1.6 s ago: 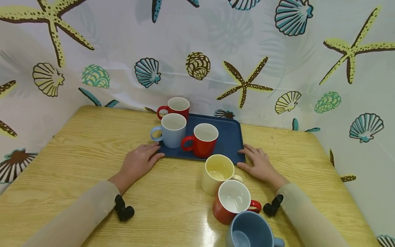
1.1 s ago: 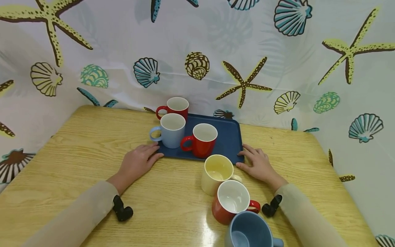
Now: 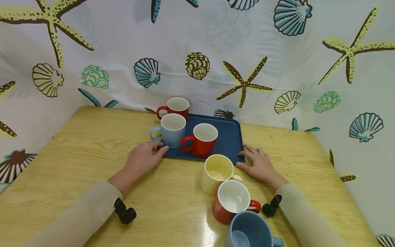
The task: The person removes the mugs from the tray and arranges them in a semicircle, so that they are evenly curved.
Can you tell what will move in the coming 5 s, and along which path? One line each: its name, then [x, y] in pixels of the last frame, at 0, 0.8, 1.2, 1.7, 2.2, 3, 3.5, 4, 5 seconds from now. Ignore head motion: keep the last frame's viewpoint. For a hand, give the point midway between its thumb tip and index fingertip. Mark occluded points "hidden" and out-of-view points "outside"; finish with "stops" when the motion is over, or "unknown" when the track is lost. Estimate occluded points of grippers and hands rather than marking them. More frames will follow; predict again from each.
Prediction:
light blue mug: [173, 130] [173, 130] [173, 131] [174, 131] [174, 132] [170, 136] [167, 138] [167, 141] [181, 155]
left hand: [159, 144] [146, 131] [150, 130] [151, 130] [150, 132] [147, 136] [145, 139] [141, 145] [153, 157]

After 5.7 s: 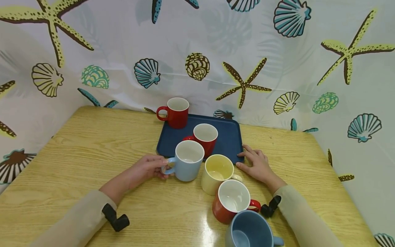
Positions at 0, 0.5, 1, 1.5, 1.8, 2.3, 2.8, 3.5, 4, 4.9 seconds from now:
left hand: [161, 162] [163, 163] [163, 164] [163, 165] [164, 161] [163, 154] [169, 140] [177, 137] [182, 138] [181, 139]

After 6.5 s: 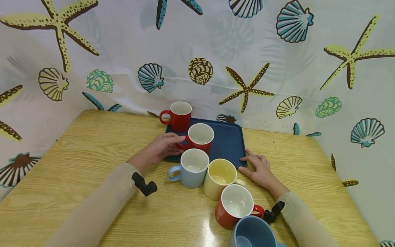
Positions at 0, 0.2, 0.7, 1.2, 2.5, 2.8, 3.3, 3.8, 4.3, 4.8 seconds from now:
red mug with white interior: [200, 141] [195, 139] [185, 140] [175, 140] [151, 161] [150, 168] [156, 185] [165, 188] [171, 187] [171, 184]
left hand: [175, 138] [171, 136] [161, 137] [151, 139] [127, 160] [125, 167] [130, 178] [137, 180] [143, 177] [144, 174]

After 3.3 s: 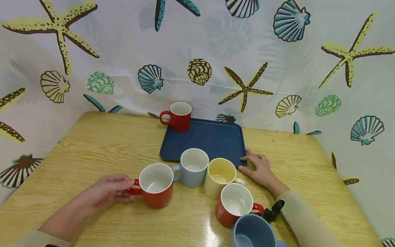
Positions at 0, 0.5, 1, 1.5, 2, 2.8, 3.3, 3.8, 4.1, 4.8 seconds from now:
red mug with white interior: [157, 185] [166, 188] [171, 187] stops
left hand: [130, 178] [137, 180] [144, 177] [144, 174] [145, 173] [149, 160] [151, 147] [152, 136] [152, 131] [151, 118]

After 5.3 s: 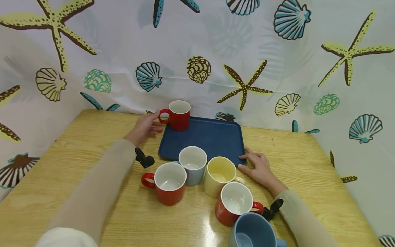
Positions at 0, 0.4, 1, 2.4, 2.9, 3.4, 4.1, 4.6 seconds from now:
red mug with white interior: [179, 115] [179, 115] [180, 116] [172, 119] [165, 120] [156, 124] [145, 133] [141, 142]
left hand: [153, 114] [156, 114] [159, 116] [154, 122] [145, 125] [135, 131] [124, 142] [117, 151]

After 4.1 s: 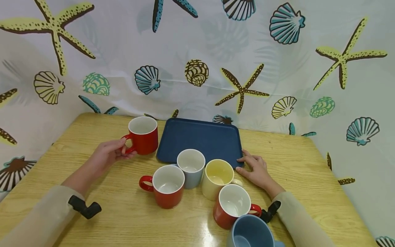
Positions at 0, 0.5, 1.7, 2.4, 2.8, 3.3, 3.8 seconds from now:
red mug with white interior: [144, 135] [140, 144] [119, 174] [118, 198] [126, 204] [133, 203] [135, 202]
left hand: [122, 144] [116, 153] [87, 182] [82, 202] [90, 205] [97, 204] [100, 204]

